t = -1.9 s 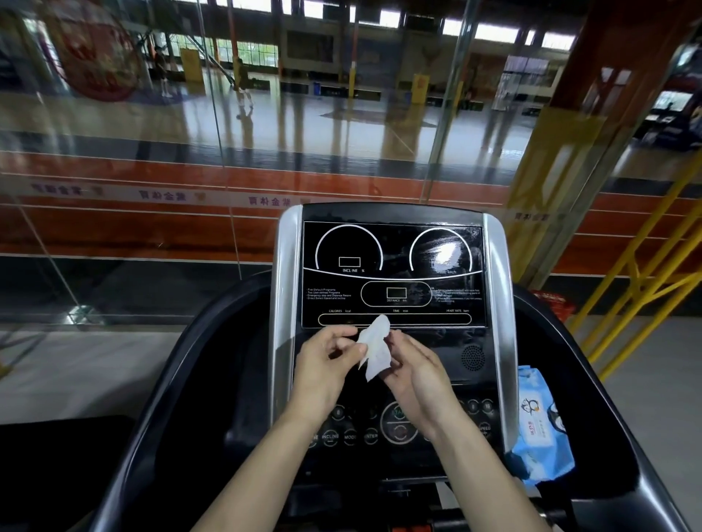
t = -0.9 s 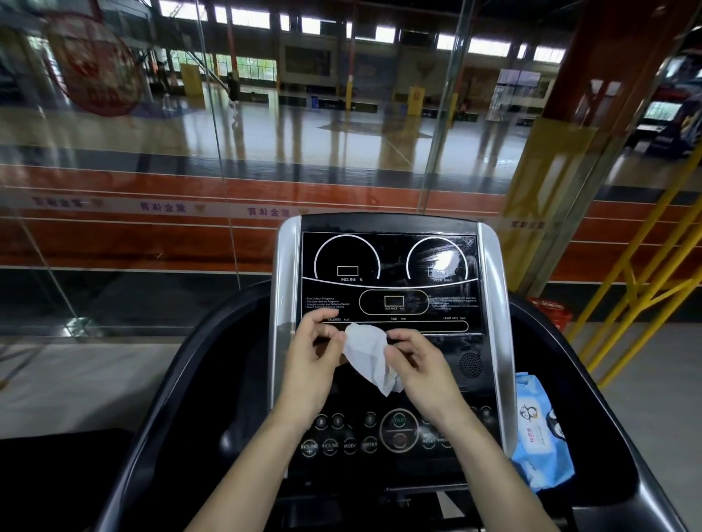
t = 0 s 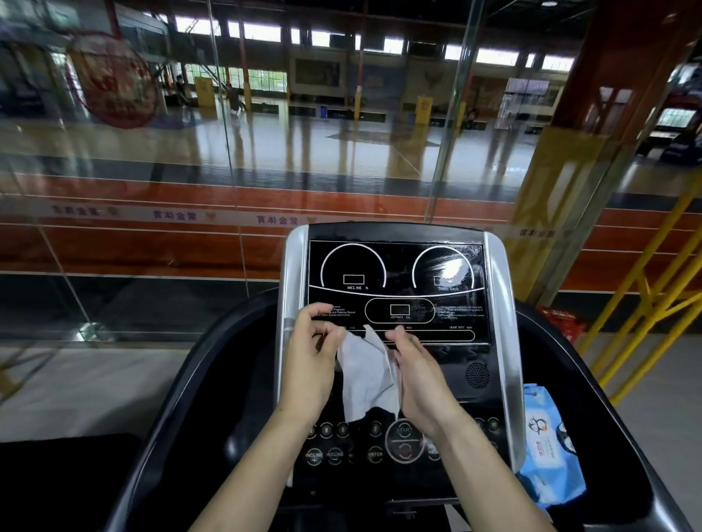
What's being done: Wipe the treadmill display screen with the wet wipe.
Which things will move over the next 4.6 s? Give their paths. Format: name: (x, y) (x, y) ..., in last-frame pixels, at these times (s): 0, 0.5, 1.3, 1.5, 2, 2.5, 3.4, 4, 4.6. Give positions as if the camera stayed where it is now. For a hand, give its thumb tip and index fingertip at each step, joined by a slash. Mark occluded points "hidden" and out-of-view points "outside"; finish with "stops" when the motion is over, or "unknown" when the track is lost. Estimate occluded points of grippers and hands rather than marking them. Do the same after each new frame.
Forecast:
white wet wipe: (367, 373) (378, 340) (373, 293) (384, 285) (382, 280) (413, 265) (376, 313) (357, 299) (356, 313)
left hand: (339, 329)/(334, 310) (338, 307)/(335, 292) (331, 296)/(334, 281) (311, 305)/(318, 288) (297, 301)/(301, 279) (308, 291)/(294, 259) (286, 316)/(283, 279) (285, 318)/(281, 282) (294, 322)/(292, 284)
right hand: (392, 331)/(378, 338) (401, 312)/(408, 328) (371, 306)/(377, 277) (375, 304)/(376, 264) (359, 290)/(370, 259) (388, 274)/(400, 245) (352, 328)/(355, 292) (327, 313)/(333, 277) (328, 332)/(330, 290)

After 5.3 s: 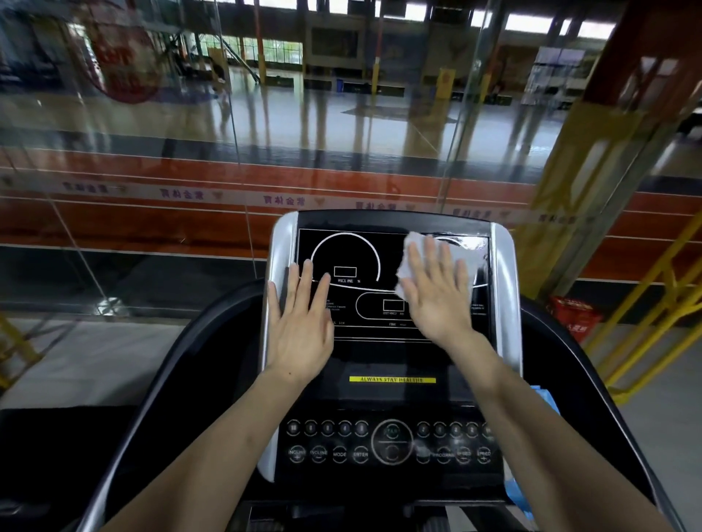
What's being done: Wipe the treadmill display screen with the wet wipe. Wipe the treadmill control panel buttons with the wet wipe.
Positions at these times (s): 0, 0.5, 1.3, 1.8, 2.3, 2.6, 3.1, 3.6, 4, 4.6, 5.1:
white wet wipe: (437, 269) (458, 258) (463, 258) (410, 308) (464, 330) (443, 357) (399, 392) (437, 436) (461, 488) (426, 529) (434, 509)
left hand: (324, 312)/(321, 272) (347, 293)/(348, 252) (377, 286)/(380, 251) (357, 310)/(364, 275) (350, 324)/(357, 289) (344, 337)/(351, 301) (345, 367)/(351, 342) (415, 417)/(418, 401) (441, 490)/(450, 476) (411, 498)/(420, 499) (416, 474)/(419, 480)
right hand: (410, 276)/(418, 244) (431, 269)/(437, 238) (443, 262)/(469, 239) (381, 320)/(390, 281) (442, 338)/(458, 307) (429, 361)/(432, 335) (407, 370)/(386, 360) (455, 408)/(439, 399) (482, 456)/(476, 437) outside/(421, 493) (431, 479)/(429, 486)

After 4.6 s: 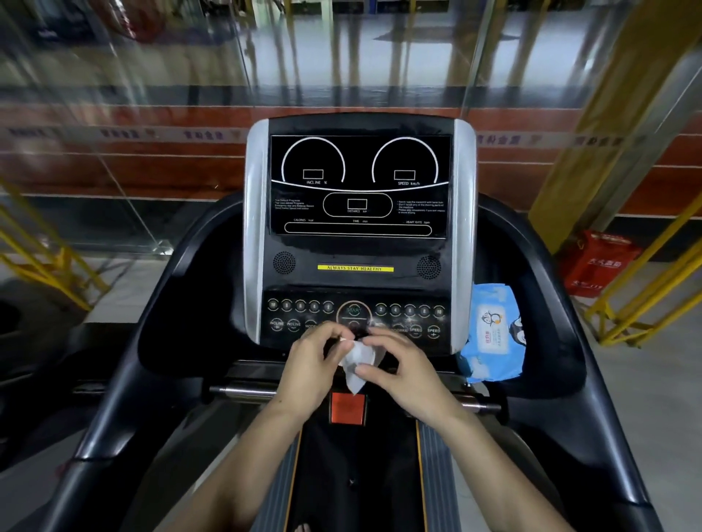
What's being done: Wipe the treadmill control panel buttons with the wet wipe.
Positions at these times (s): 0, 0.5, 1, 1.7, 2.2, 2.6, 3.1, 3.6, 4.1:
white wet wipe: (358, 363) (371, 355) (405, 329) (436, 307) (432, 323) (427, 325) (412, 308) (399, 308) (364, 312)
left hand: (348, 343)/(353, 341) (358, 330)/(358, 332) (406, 351)/(413, 340) (377, 349)/(388, 330) (367, 357)/(378, 335) (367, 358)/(366, 324) (352, 371)/(350, 335) (339, 364)/(336, 325) (316, 342)/(313, 306)
right hand: (357, 367)/(360, 343) (373, 337)/(371, 342) (416, 333)/(408, 334) (426, 331)/(428, 317) (405, 356)/(423, 323) (399, 361)/(418, 326) (384, 343)/(404, 309) (367, 342)/(391, 311) (335, 348)/(357, 314)

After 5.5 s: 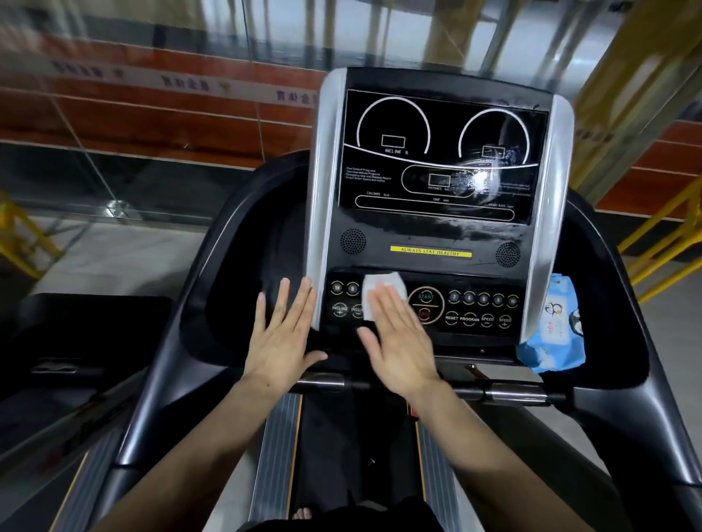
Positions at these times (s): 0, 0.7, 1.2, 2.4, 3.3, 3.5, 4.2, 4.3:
white wet wipe: (384, 292) (346, 282) (342, 286) (407, 312) (448, 316) (482, 316) (518, 289) (522, 293)
left hand: (325, 355)/(306, 289) (312, 349)/(306, 286) (311, 346)/(306, 287) (317, 326)/(310, 291) (361, 327)/(356, 290) (370, 325)/(365, 288) (432, 330)/(428, 292) (439, 331)/(432, 293)
right hand: (365, 327)/(376, 292) (333, 316)/(339, 281) (330, 328)/(334, 290) (384, 345)/(400, 312) (425, 346)/(442, 313) (451, 336)/(467, 313) (490, 317)/(514, 288) (489, 321)/(514, 290)

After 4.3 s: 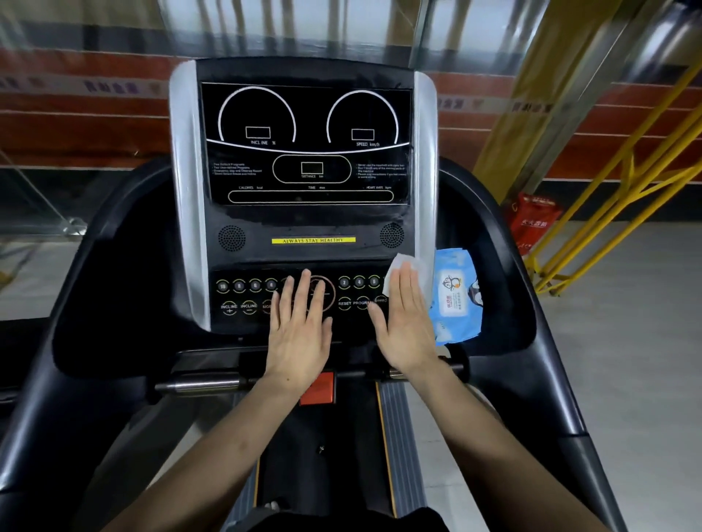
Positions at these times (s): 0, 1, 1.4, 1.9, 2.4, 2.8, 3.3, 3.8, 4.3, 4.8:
white wet wipe: (405, 272) (349, 276) (280, 276) (223, 289) (316, 282) (402, 277) (365, 301) (239, 291) (227, 310) (295, 313)
left hand: (325, 319)/(315, 282) (277, 321)/(264, 286) (217, 324)/(199, 287) (197, 335)/(183, 295) (276, 331)/(267, 291) (336, 331)/(329, 291) (294, 339)/(284, 301) (195, 345)/(180, 305) (202, 355)/(189, 315) (239, 353)/(230, 313)
right hand: (373, 303)/(400, 270) (319, 312)/(341, 274) (256, 315)/(271, 274) (219, 337)/(217, 296) (309, 320)/(313, 283) (383, 310)/(399, 276) (342, 334)/(358, 300) (228, 335)/(234, 297) (238, 346)/(223, 314) (311, 343)/(291, 316)

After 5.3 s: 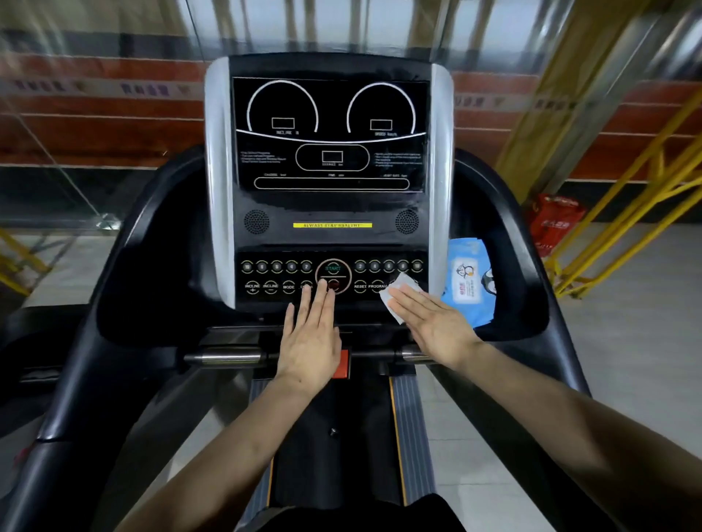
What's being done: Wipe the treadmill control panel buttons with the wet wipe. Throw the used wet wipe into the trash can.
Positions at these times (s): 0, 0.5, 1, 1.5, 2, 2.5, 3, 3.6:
white wet wipe: (401, 296) (414, 298) (422, 336) outside outside hidden outside outside
left hand: (333, 325)/(325, 287) (349, 342)/(342, 304) (353, 361)/(347, 321) outside/(437, 503) outside unknown
right hand: (415, 325)/(396, 298) (429, 331)/(413, 309) (433, 355)/(421, 344) outside outside unknown

